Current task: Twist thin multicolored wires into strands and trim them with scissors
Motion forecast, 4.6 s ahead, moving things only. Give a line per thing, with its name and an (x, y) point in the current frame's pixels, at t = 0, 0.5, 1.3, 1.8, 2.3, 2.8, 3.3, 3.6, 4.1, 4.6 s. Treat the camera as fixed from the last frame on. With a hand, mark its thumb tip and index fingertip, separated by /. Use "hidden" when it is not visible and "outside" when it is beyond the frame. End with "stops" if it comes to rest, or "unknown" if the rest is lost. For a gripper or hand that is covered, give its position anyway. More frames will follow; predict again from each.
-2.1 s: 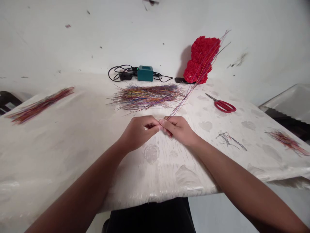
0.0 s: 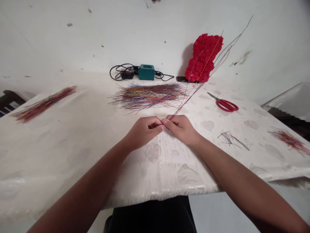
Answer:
small bunch of thin multicolored wires: (190, 96) (191, 97) (182, 102) (176, 107) (174, 108) (172, 109) (172, 108) (180, 103) (182, 106) (187, 101)
left hand: (163, 127)/(159, 133) (163, 127)/(159, 134) (166, 129)/(165, 133) (167, 136)/(162, 135) (170, 139)/(159, 137) (170, 143)/(156, 140) (169, 140)/(156, 137) (165, 129)/(162, 130) (163, 127)/(159, 133) (165, 126)/(163, 131)
right hand: (162, 120)/(171, 131) (162, 121)/(172, 131) (165, 120)/(173, 132) (164, 125)/(173, 136) (164, 130)/(173, 139) (162, 132)/(174, 142) (162, 131)/(172, 141) (162, 121)/(171, 135) (161, 120)/(170, 134) (165, 118)/(173, 132)

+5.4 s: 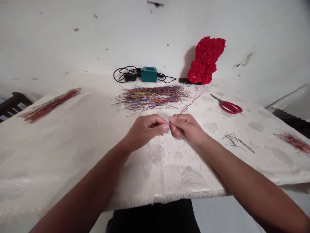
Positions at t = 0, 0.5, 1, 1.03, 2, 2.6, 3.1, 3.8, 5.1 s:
small bunch of thin multicolored wires: (188, 106) (216, 106) (222, 110) (222, 111) (220, 106) (219, 106) (218, 110) (219, 111) (214, 103)
left hand: (168, 127)/(167, 130) (166, 125)/(168, 125) (166, 122)/(169, 122) (166, 121)/(169, 122) (167, 122)/(172, 122) (167, 122)/(173, 122) (165, 118)/(169, 123) (164, 119)/(170, 119) (165, 121)/(163, 124)
right hand: (169, 118)/(177, 132) (169, 117)/(173, 130) (169, 117)/(173, 129) (169, 117)/(172, 128) (170, 115)/(174, 128) (170, 116)/(175, 129) (170, 116)/(174, 129) (170, 115)/(174, 128) (168, 117)/(174, 131)

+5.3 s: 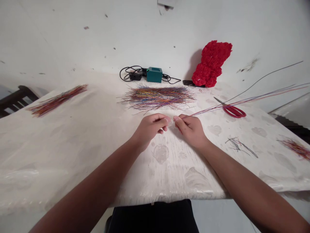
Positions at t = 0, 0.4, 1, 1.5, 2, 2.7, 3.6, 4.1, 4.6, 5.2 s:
small bunch of thin multicolored wires: (222, 106) (222, 106) (222, 106) (222, 106) (219, 105) (206, 104) (201, 103) (198, 103) (185, 109) (184, 114)
left hand: (170, 119)/(170, 123) (173, 121)/(170, 124) (165, 112)/(171, 123) (174, 123)/(169, 126) (170, 117)/(165, 124) (173, 126)/(174, 127) (170, 124)/(170, 129) (169, 125)/(169, 130) (170, 128)/(169, 134) (167, 126)/(163, 133)

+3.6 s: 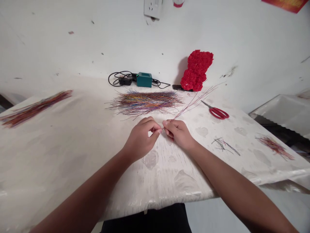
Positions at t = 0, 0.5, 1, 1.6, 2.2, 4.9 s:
small bunch of thin multicolored wires: (186, 109) (184, 109) (173, 114) (172, 119) (166, 123) (143, 129)
left hand: (159, 130)/(159, 134) (158, 131)/(158, 135) (159, 133)/(159, 139) (156, 131)/(152, 138) (151, 130)/(149, 135) unknown
right hand: (163, 121)/(170, 136) (165, 120)/(172, 134) (159, 126)/(166, 138) (159, 124)/(167, 139) (166, 117)/(173, 131) (169, 117)/(174, 130)

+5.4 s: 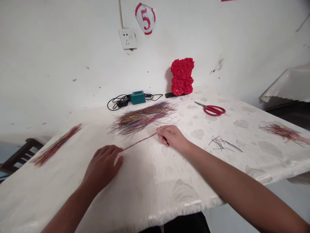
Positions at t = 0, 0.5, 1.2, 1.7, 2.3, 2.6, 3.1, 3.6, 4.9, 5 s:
small bunch of thin multicolored wires: (134, 144) (141, 139) (131, 142) (120, 143) (126, 150) (127, 151) (128, 150) (129, 156) (132, 155) (132, 154)
left hand: (122, 156)/(123, 152) (152, 137)/(154, 137) (139, 140)/(141, 141) (131, 142)/(134, 144) (140, 148)/(140, 155) (142, 150)/(143, 155) (140, 148)/(142, 152) (142, 153)/(143, 159) (146, 154)/(147, 157) (143, 151)/(144, 156)
right hand: (156, 129)/(163, 141) (154, 131)/(160, 145) (155, 132)/(160, 140) (163, 127)/(161, 129) (147, 149)/(151, 149) (148, 149)/(152, 152) (152, 142)/(152, 146) (152, 143)/(154, 153) (152, 151)/(155, 155) (159, 128)/(160, 132)

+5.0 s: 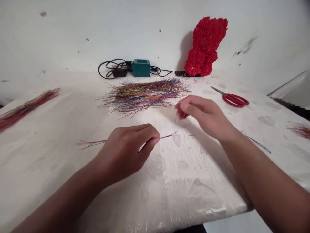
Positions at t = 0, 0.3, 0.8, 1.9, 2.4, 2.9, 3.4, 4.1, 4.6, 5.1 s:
small bunch of thin multicolored wires: (136, 139) (139, 141) (143, 136) hidden hidden (132, 135) (135, 141) (144, 140) (139, 144) (141, 143)
red-handled scissors: (231, 98) (231, 98) (231, 98) (206, 72) (209, 97) (184, 118) (176, 138) (175, 134) stops
left hand: (154, 138)/(153, 145) (153, 138)/(154, 146) (149, 134)/(150, 141) unknown
right hand: (182, 107)/(181, 114) (223, 89)/(219, 91) (240, 101)/(246, 103) (202, 97)/(192, 90) (189, 101)/(195, 108) (181, 124)/(183, 122) (189, 131)/(179, 127) (176, 146)/(181, 154) (174, 147)/(180, 152) (175, 142)/(179, 149)

